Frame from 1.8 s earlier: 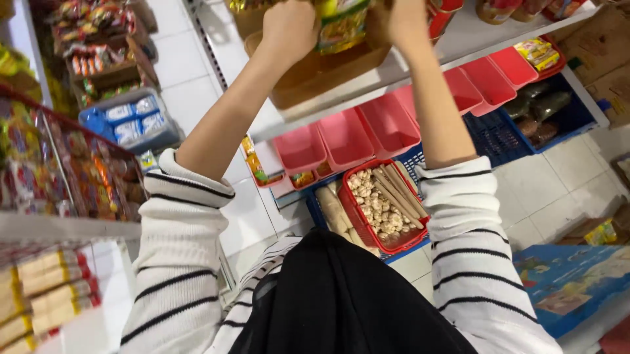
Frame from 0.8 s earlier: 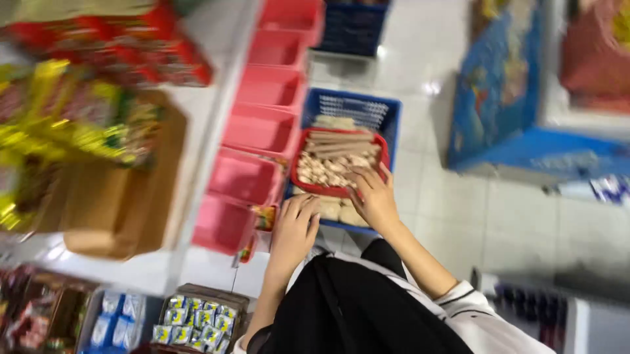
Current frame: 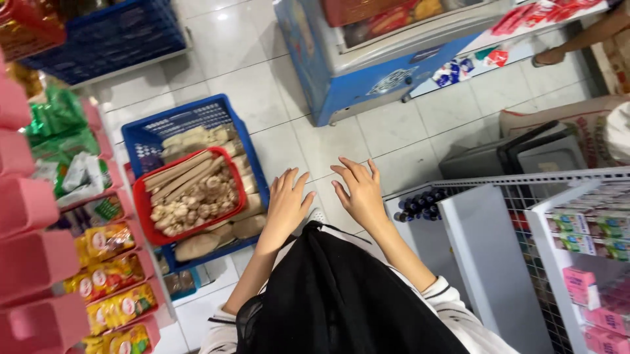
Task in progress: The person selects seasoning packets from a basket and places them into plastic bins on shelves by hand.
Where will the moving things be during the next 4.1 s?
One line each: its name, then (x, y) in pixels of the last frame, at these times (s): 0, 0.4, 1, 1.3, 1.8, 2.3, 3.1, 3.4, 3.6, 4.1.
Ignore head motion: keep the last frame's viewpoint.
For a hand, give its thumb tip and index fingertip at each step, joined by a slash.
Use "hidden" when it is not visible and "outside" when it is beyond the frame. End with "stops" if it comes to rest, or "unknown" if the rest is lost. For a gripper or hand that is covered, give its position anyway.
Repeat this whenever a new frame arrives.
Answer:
yellow and dark green seasoning packet: hidden hidden outside outside (382, 9) outside (355, 256) (364, 275) (366, 276) (351, 290)
left hand: (313, 193)/(306, 173) (354, 157)/(349, 140) (408, 26)/(411, 11) outside (373, 2)/outside (405, 18)/outside (366, 259)/(355, 238) (367, 278)/(354, 258) (368, 271)/(358, 265) (356, 269)/(348, 269)
right hand: (334, 183)/(334, 168) (379, 154)/(381, 140) (422, 32)/(419, 20) outside (389, 0)/outside outside (399, 269)/(366, 276) (365, 256)/(343, 258) (362, 251)/(357, 254) (344, 270)/(341, 270)

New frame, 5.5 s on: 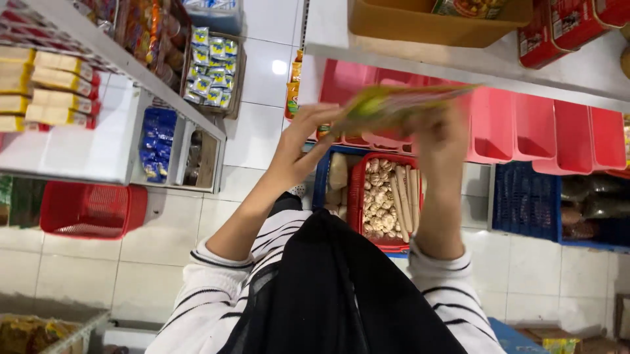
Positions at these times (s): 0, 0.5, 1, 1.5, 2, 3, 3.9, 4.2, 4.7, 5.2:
yellow and dark green seasoning packet: (402, 106) (438, 52) outside stops
left hand: (325, 140)/(333, 117) (360, 85)/(379, 57) (353, 81)/(366, 44) (341, 74)/(358, 54) (380, 92)/(366, 66) (524, 335)/(551, 336) outside outside outside outside

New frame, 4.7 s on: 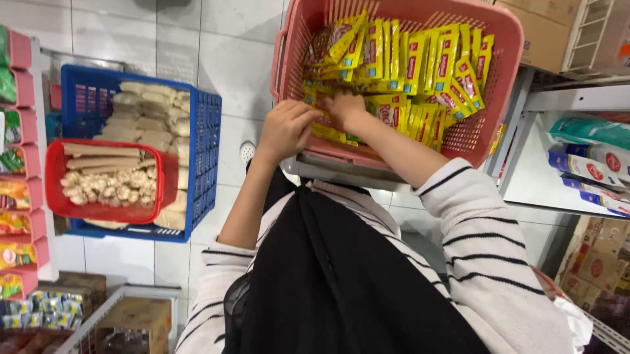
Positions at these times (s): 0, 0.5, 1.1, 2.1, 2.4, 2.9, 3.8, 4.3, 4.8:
yellow and light green Racik packet: (379, 114) (381, 126) (340, 134) (171, 281) (166, 294) (124, 283) (6, 254) (2, 234) (12, 249)
pink plastic bin: outside outside outside outside outside outside outside outside (52, 292)
left hand: (311, 122)/(317, 116) (313, 122)/(319, 117) (324, 138)/(323, 92) (169, 301)/(174, 273) (142, 323)/(151, 298) (126, 311)/(120, 302) (1, 308)/outside (41, 301)/(35, 299) outside
right hand: (325, 122)/(326, 100) (382, 109)/(372, 101) (356, 141)/(351, 131) (174, 322)/(140, 315) (150, 264)/(147, 260) (121, 285)/(115, 283) (16, 258)/(8, 254) outside outside

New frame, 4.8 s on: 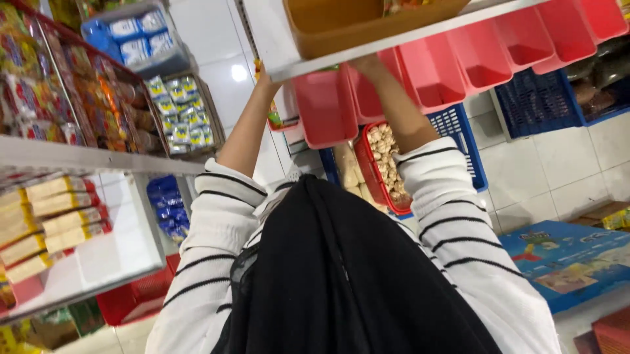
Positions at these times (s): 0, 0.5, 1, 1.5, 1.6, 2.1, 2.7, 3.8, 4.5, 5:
yellow and light green Racik packet: (333, 68) (332, 78) (297, 121) (297, 121) (297, 121) hidden hidden hidden hidden hidden
left hand: (300, 52)/(297, 45) (306, 68)/(304, 56) (404, 256)/(420, 246) outside outside outside outside outside outside (430, 348)/(445, 337)
right hand: (328, 32)/(327, 19) (360, 63)/(361, 48) (422, 267)/(433, 255) outside outside outside outside outside outside outside/(462, 350)

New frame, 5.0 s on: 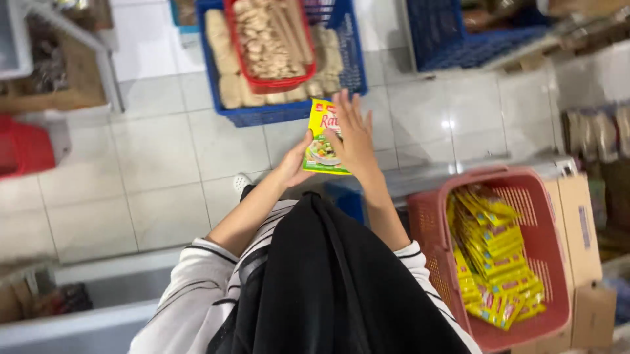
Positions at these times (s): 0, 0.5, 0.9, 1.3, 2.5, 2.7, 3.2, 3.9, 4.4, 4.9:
yellow and light green Racik packet: (329, 138) (206, 63) (218, 41) (202, 13) outside outside outside outside hidden hidden
left hand: (309, 129)/(334, 129) (198, 78)/(220, 67) (226, 61)/(226, 54) (213, 39)/(214, 31) (187, 22)/(186, 18) outside (191, 21)/(198, 8) (269, 223)/(280, 225) (326, 276)/(335, 279) (418, 280)/(426, 283)
right hand: (320, 134)/(333, 96) (229, 66)/(217, 35) (240, 37)/(238, 31) (218, 9)/(216, 0) outside (232, 4)/(237, 1) (237, 41)/(238, 21) (288, 244)/(296, 241) (329, 290)/(338, 290) (426, 303)/(434, 302)

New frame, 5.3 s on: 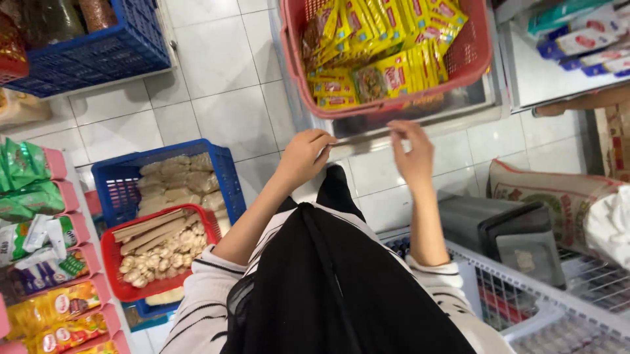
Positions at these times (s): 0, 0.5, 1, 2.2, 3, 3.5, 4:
yellow and light green Racik packet: (382, 80) (373, 100) (405, 108) outside outside outside outside
left hand: (329, 149)/(334, 142) (353, 112)/(343, 106) (381, 106)/(374, 79) outside outside outside outside
right hand: (394, 132)/(392, 122) (388, 91)/(383, 82) (404, 96)/(401, 91) outside outside outside outside

